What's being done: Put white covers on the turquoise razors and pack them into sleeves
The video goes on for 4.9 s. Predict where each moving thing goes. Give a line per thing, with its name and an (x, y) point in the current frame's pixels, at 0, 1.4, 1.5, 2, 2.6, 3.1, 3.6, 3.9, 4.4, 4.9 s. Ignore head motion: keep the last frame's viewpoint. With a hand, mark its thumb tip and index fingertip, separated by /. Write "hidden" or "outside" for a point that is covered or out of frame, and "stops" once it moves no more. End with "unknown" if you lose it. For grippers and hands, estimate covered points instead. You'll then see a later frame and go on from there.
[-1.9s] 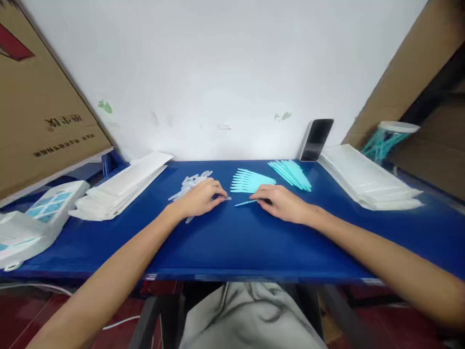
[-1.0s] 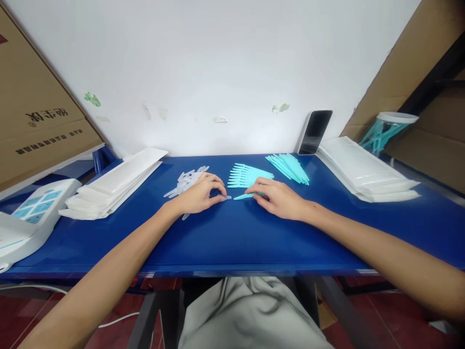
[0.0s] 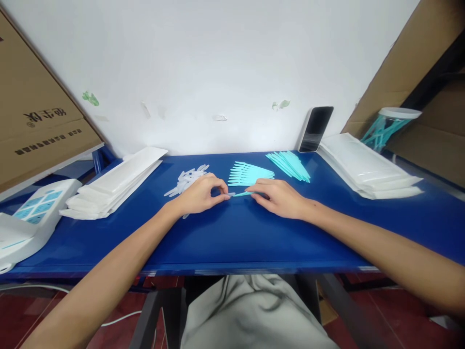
turquoise razor: (251, 194) (252, 198) (252, 200) (254, 206) stops
translucent white razor cover: (231, 195) (240, 197) (240, 199) (240, 205) stops
translucent white razor cover: hidden hidden hidden (206, 188) (217, 188) (219, 187) (224, 180) (226, 180) (233, 186) (235, 193)
left hand: (232, 197)/(227, 198) (204, 179)/(200, 185) (206, 184)/(204, 186) (214, 191)/(212, 189) (223, 188)/(219, 190) (222, 187)/(221, 187) (223, 179)/(226, 179) (223, 180)/(226, 181) (233, 186)/(234, 189) (231, 197)/(234, 195)
right hand: (254, 195)/(245, 194) (251, 196)/(250, 200) (253, 192)/(249, 196) (257, 190)/(254, 191) (258, 190)/(260, 193) (258, 191)/(254, 193) (259, 185)/(255, 186) (258, 183)/(253, 184) (254, 188)/(251, 192) (257, 193)/(257, 198)

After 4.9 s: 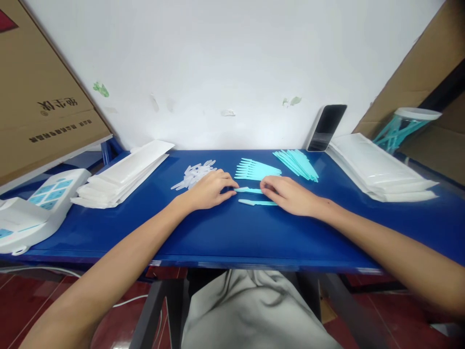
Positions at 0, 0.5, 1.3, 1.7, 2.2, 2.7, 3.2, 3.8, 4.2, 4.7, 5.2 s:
translucent white razor cover: hidden hidden hidden hidden hidden hidden (221, 183) (230, 189) (228, 177) (233, 175) (236, 178)
left hand: (237, 193)/(239, 190) (236, 192)/(237, 193) (235, 192)/(238, 193) (237, 191)/(238, 196) (232, 183)/(236, 182) (220, 178)/(227, 177) (227, 184)/(227, 184) (232, 189)/(233, 189) (229, 178)/(227, 179) (232, 177)/(234, 175) (236, 179)/(233, 180)
right hand: (263, 189)/(262, 195) (259, 205)/(258, 204) (258, 199)/(252, 200) (257, 203)/(250, 206) (258, 198)/(249, 196) (261, 189)/(255, 188) (271, 185)/(260, 185) (268, 182)/(264, 183) (268, 179)/(258, 179) (266, 181)/(258, 179) (265, 182)/(257, 182)

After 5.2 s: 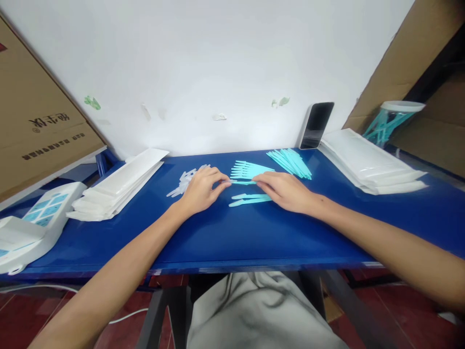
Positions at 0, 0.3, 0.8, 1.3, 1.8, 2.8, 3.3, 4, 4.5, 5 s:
translucent white razor cover: (231, 181) (232, 181) (239, 183) (242, 188) stops
translucent white razor cover: hidden hidden hidden hidden (209, 175) (219, 185) (221, 182) (226, 181) (229, 183) (232, 179)
left hand: (230, 183)/(229, 184) (230, 183)/(230, 184) (238, 184)/(238, 185) (215, 176)/(215, 177) (212, 171)/(214, 178) (220, 184)/(221, 184) (222, 181)/(222, 184) (229, 181)/(224, 182) (229, 184)/(229, 182) (228, 182)/(229, 180)

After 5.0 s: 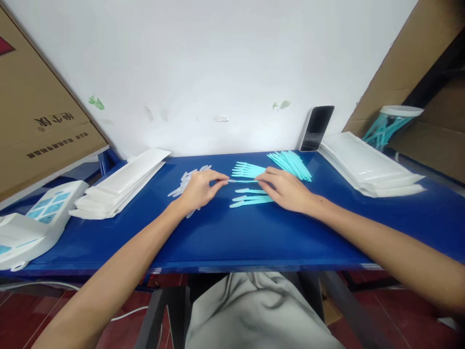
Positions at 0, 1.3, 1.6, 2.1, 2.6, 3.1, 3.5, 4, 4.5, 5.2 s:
turquoise razor: (251, 181) (254, 183) (255, 187) stops
translucent white razor cover: (232, 180) (241, 183) (242, 187) stops
translucent white razor cover: hidden hidden hidden hidden (208, 179) (210, 181) (217, 178) (224, 178) (226, 180) (235, 183)
left hand: (229, 182)/(230, 181) (224, 179)/(225, 178) (215, 178)/(216, 177) (207, 181)/(211, 177) (204, 182)/(209, 180) (208, 182)/(211, 182) (218, 179)/(219, 178) (225, 181)/(226, 181) (227, 180)/(227, 181) (234, 185)/(234, 183)

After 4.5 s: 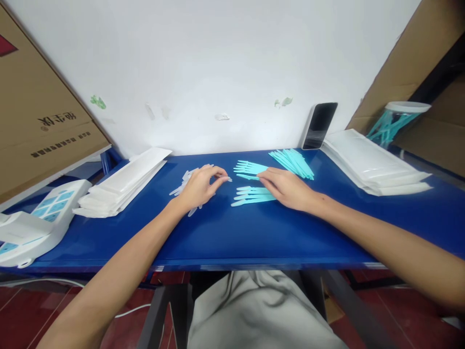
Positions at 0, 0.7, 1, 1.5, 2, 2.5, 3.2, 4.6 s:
turquoise razor: (254, 178) (253, 183) (252, 184) (253, 185) (254, 186) (254, 187) (254, 185) (256, 188)
translucent white razor cover: (227, 178) (236, 181) (235, 184) (234, 183) (237, 185) (237, 186) (241, 185) (244, 188)
left hand: (228, 178)/(228, 180) (236, 183)/(235, 181) (234, 186)/(234, 187) (232, 183)/(231, 188) (234, 185)/(232, 190) (235, 186)/(233, 192) (241, 185)/(239, 192) (219, 179)/(219, 181)
right hand: (262, 180)/(255, 182) (261, 184)/(257, 187) (261, 185)/(255, 188) (261, 186)/(254, 184) (263, 185)/(257, 185) (262, 185)/(256, 187) (258, 187)/(253, 186) (259, 193)/(255, 194)

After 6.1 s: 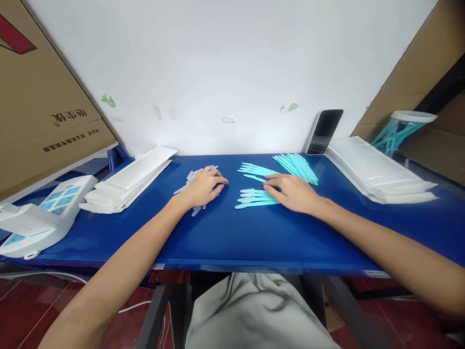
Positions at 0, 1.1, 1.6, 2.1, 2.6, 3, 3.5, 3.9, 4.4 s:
translucent white razor cover: hidden (225, 181) (234, 181) (237, 180) (242, 182) stops
left hand: (224, 185)/(228, 184) (224, 183)/(228, 185) (229, 185)/(233, 186) (235, 182)/(235, 181) (240, 185)/(240, 184) (240, 182)/(240, 178) (238, 181)/(239, 177) (238, 182)/(238, 179) (240, 185)/(238, 184)
right hand: (266, 185)/(265, 190) (275, 183)/(263, 180) (269, 180)/(261, 179) (266, 183)/(259, 183) (267, 184)/(257, 183) (267, 183)/(257, 179) (270, 181)/(261, 179) stops

